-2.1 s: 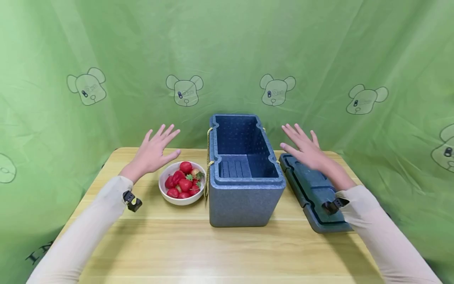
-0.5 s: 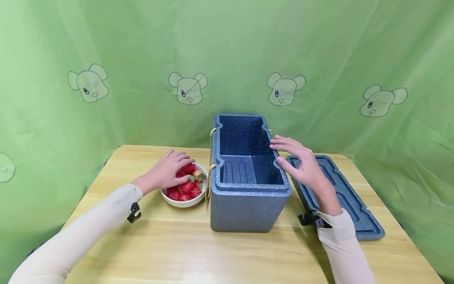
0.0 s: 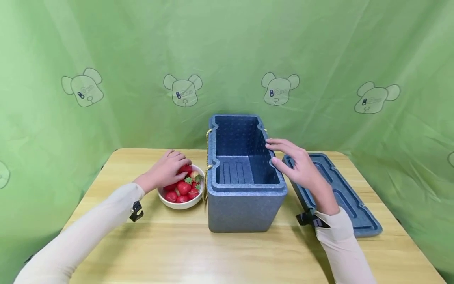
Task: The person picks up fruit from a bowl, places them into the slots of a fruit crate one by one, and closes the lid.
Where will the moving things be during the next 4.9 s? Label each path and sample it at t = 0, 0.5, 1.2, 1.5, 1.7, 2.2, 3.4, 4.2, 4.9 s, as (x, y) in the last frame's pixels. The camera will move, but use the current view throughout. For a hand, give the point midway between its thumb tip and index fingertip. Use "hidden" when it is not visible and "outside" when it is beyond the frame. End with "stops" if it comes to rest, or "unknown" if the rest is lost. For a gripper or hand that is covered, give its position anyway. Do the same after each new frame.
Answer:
round red strawberry: (186, 170) (185, 170) (186, 169) (184, 164) (182, 159) (179, 143) (232, 137) (224, 178) hidden
left hand: (201, 167) (200, 168) (201, 168) (199, 164) (198, 160) (194, 143) (246, 137) (242, 144) (225, 136)

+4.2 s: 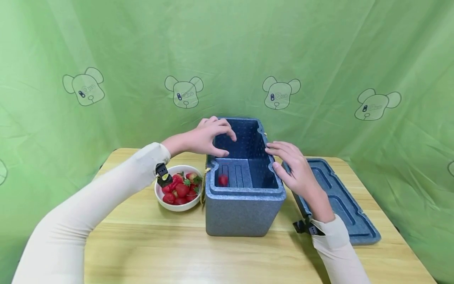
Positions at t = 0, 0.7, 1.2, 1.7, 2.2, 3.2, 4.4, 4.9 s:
large elongated strawberry: (176, 181) (176, 181) (176, 181) (176, 181) (176, 181) (174, 180) (175, 152) (184, 141)
left hand: (242, 147) (225, 138) (200, 150) (191, 170) (187, 181) (187, 182) (187, 154) (196, 142)

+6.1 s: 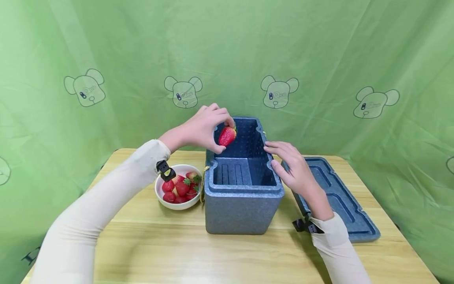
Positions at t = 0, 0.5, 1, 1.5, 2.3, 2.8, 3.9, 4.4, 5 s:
large elongated strawberry: (227, 136) (227, 140) (239, 178) stops
red strawberry with long stem: (182, 189) (182, 189) (182, 189) (182, 189) (182, 189) (182, 189) (181, 187) (182, 186) (183, 171)
left hand: (239, 138) (239, 143) (239, 140) (231, 138) (204, 155) (196, 176) (194, 188) (195, 189) (195, 172)

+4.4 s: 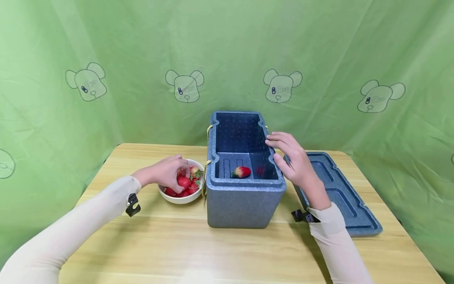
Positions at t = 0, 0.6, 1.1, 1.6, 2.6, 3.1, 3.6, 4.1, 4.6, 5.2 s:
red strawberry with long stem: (184, 181) (185, 166) (186, 136) (209, 124) (228, 153) (235, 168) stops
left hand: (197, 184) (197, 167) (199, 138) (221, 126) (240, 142) (237, 140) (226, 137) (208, 153) (200, 175) (199, 179)

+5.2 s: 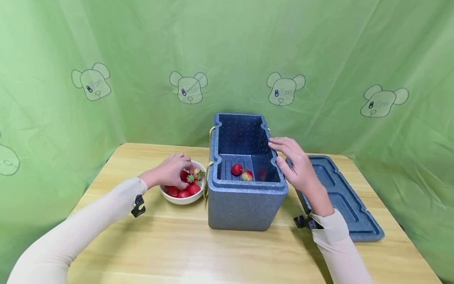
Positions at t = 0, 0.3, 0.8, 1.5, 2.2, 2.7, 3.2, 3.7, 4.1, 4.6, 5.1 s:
small strawberry with green leafy cap: (191, 179) (191, 179) (190, 179) (188, 170) (194, 146) (205, 132) (224, 128) (236, 136) (231, 174) hidden hidden
left hand: (201, 180) (200, 179) (200, 179) (198, 171) (203, 147) (215, 132) (233, 129) (244, 136) (244, 134) (239, 133) (223, 135)

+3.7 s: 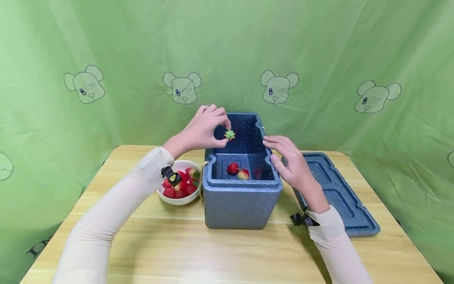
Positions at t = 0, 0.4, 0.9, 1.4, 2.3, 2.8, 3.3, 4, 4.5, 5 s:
small strawberry with green leafy cap: (230, 135) (226, 173) hidden hidden hidden hidden hidden hidden hidden hidden
left hand: (239, 135) (238, 133) (233, 132) (218, 135) (205, 167) (205, 172) stops

